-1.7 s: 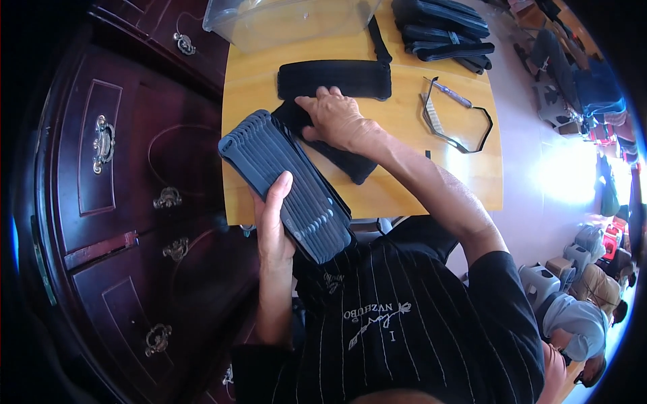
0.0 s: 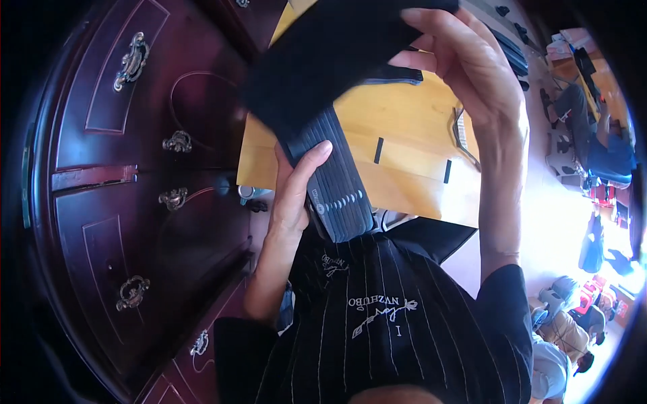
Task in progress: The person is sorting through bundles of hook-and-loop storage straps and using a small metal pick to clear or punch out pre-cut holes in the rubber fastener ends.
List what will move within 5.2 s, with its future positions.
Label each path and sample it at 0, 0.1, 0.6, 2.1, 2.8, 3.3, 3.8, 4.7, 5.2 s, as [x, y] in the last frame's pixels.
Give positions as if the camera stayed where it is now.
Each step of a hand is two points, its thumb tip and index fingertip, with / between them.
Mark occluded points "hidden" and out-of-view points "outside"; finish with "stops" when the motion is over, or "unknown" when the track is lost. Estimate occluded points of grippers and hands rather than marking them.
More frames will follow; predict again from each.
large stack of gray and black straps: [326, 167] [323, 164] [324, 174] [315, 158] [313, 166] [313, 163] stops
wide black strap bundle: [339, 48] [351, 57] [353, 142] [318, 150] hidden hidden hidden hidden hidden
wide black strap bundle: [396, 74] [396, 74] [396, 74] [396, 74] [367, 65] [370, 74] [443, 33] [412, 165] [400, 48]
left hand: [321, 148]/[305, 133] [325, 144]/[308, 130] [309, 145]/[297, 131] [267, 165]/[299, 134] [321, 162]/[285, 136] [318, 159]/[285, 135] [315, 158]/[287, 133] [308, 165]/[295, 140] [304, 154]/[307, 138]
right hand: [428, 27]/[402, 18] [430, 62]/[415, 46] [409, 177]/[417, 175] [366, 177]/[362, 127] [382, 80]/[381, 49] [390, 86]/[385, 68] [431, 46]/[422, 38] [436, 143]/[417, 122] [429, 78]/[423, 54]

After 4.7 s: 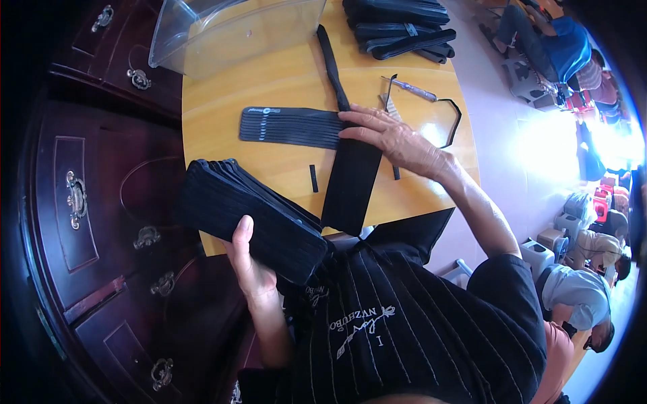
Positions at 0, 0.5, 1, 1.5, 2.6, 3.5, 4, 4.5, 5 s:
large stack of gray and black straps: [257, 220] [253, 219] [254, 214] [254, 214] [255, 213] [236, 214] [233, 214] [235, 212] [245, 221]
wide black strap bundle: [354, 177] [298, 62] [271, 82] stops
wide gray strap bundle: [296, 127] [296, 127] [292, 127] [300, 129] [332, 168] [227, 211] [224, 212] [228, 206] hidden
left hand: [250, 225]/[236, 201] [241, 219]/[242, 198] [253, 214]/[227, 198] [251, 212]/[227, 194] [250, 211]/[225, 190] [249, 213]/[227, 196] [246, 218]/[226, 199] [235, 223]/[236, 194] [225, 225]/[243, 196]
right hand: [374, 140]/[344, 130] [340, 77]/[324, 56] [332, 144]/[332, 104] [356, 130]/[339, 92] [342, 201]/[343, 145] [274, 256]/[238, 190] [260, 253]/[237, 189] [269, 249]/[243, 188] [254, 238]/[264, 178]

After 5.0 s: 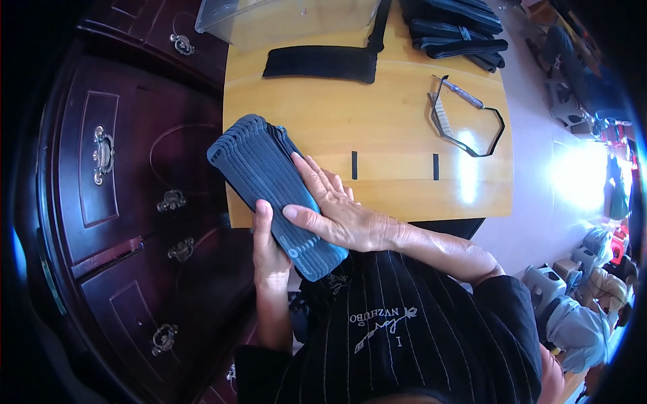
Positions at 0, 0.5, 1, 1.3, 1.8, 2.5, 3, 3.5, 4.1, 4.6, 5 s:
large stack of gray and black straps: [279, 197] [267, 189] [276, 188] [269, 181] [241, 132] [267, 42] [266, 47] [270, 48] [259, 46] stops
clear plastic bin: [288, 18] [288, 18] [288, 18] [288, 18] [288, 18] [288, 18] outside outside outside stops
left hand: [257, 199]/[279, 172] [255, 183]/[285, 159] [262, 179]/[284, 158] [241, 175]/[270, 152] [187, 128]/[226, 93] [250, 19]/[238, 59] [252, 23]/[241, 66] [247, 31]/[248, 71] [236, 40]/[234, 54] [230, 45]/[209, 31] [222, 49]/[190, 37]
right hand: [287, 215]/[303, 157] [272, 224]/[296, 149] [283, 211]/[297, 148] [284, 149]/[292, 119] [321, 143]/[307, 120] [365, 60]/[365, 48] [349, 2]/outside outside [285, 52]/[260, 28] [290, 46]/[265, 25] [302, 48]/[281, 21]

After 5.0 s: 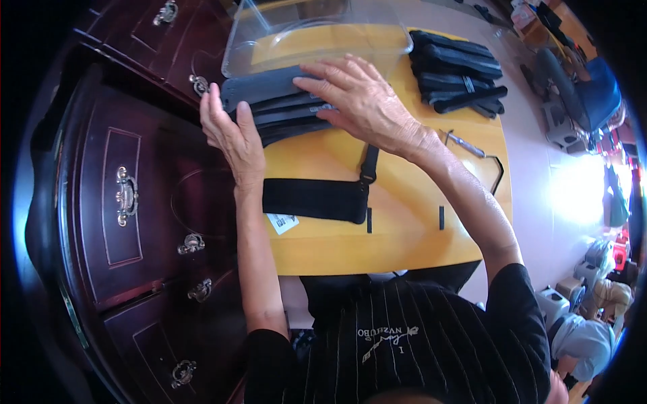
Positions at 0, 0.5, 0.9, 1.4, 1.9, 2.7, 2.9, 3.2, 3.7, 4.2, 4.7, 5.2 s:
wide black strap bundle: [313, 199] [313, 199] [313, 199] [313, 199] [313, 199] [313, 199] [313, 199] [313, 199] [313, 199] [313, 199] [349, 198] [355, 215]
narrow black strap bundle: [372, 154] [372, 154] [372, 154] [372, 154] [372, 154] [372, 154] [372, 154] [372, 154] [372, 154] [372, 154] [400, 113] [398, 87]
left hand: [247, 103]/[214, 85] [241, 101]/[209, 87] [234, 95]/[205, 97] [231, 95]/[225, 98] [230, 95]/[231, 97] [320, 142]/[321, 144] [328, 130]/[334, 141] [327, 128]/[334, 139] [328, 127]/[338, 134] [347, 156]/[343, 144] [387, 189]/[375, 162] [392, 196]/[376, 185]
right hand: [325, 109]/[306, 81] [345, 127]/[371, 87] [338, 129]/[346, 87] [340, 139]/[354, 79] [345, 131]/[355, 90] [354, 132]/[350, 91] [352, 124]/[345, 85] [352, 120]/[345, 84] [347, 120]/[349, 78] [383, 129]/[402, 109] [380, 151]/[401, 123] [390, 112]/[399, 100]

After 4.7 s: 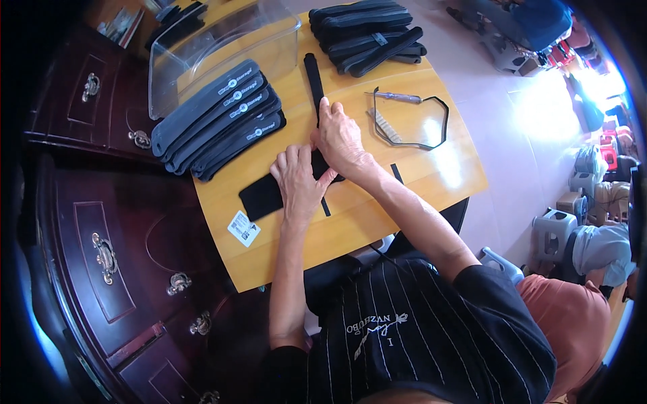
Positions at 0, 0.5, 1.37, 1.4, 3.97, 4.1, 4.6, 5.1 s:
wide black strap bundle: [283, 189] [298, 204] [274, 199] [270, 198] [243, 197] stops
narrow black strap bundle: [317, 93] [309, 70] [305, 59] stops
thin black band loop: [410, 120] [410, 120] [410, 120] [410, 120] [298, 271] hidden hidden hidden
left hand: [335, 169]/[313, 148] [339, 173]/[320, 168] [244, 189]/[240, 194] [236, 189]/[232, 194] [303, 274]/[307, 271] [305, 273]/[303, 272] [300, 303]/[297, 301] [374, 222]/[376, 202]
right hand: [316, 136]/[326, 102] [314, 96]/[319, 82] [301, 176]/[310, 174] [293, 177]/[302, 171] unknown

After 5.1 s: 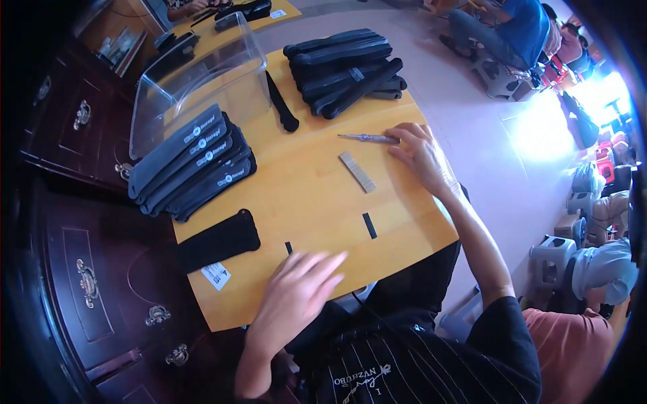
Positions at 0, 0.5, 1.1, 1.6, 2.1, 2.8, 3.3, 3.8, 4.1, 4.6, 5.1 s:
metal pick with purple handle: [372, 138] [313, 145] [305, 140] [305, 140] [305, 140] [305, 140] [305, 140] [305, 140] [305, 140] [289, 141] [327, 164]
small flat beige block: [357, 172] [288, 159] [267, 147] stops
narrow dark strap bundle with slotted end: [363, 87] [363, 87] [363, 87] [353, 90] [360, 86] [413, 145] [347, 258] [326, 285] [271, 332] [270, 326] [300, 298]
left hand: [338, 278]/[341, 257] [304, 183]/[309, 171] [233, 90]/[216, 85] [210, 93]/[201, 107] [321, 120]/[326, 88] [328, 129]/[332, 109] [320, 253]/[349, 230] [322, 292]/[327, 256] [201, 308]/[221, 294] [245, 313]/[266, 286] [295, 288]/[311, 274]
right hand: [393, 147]/[392, 131] [336, 157]/[333, 145] [349, 127]/[346, 111] [355, 98]/[344, 83] [362, 89]/[354, 76] [407, 150]/[403, 121] [356, 266]/[345, 290] [327, 298]/[331, 275] outside/[323, 402] [310, 184]/[304, 163] [349, 178]/[348, 169]

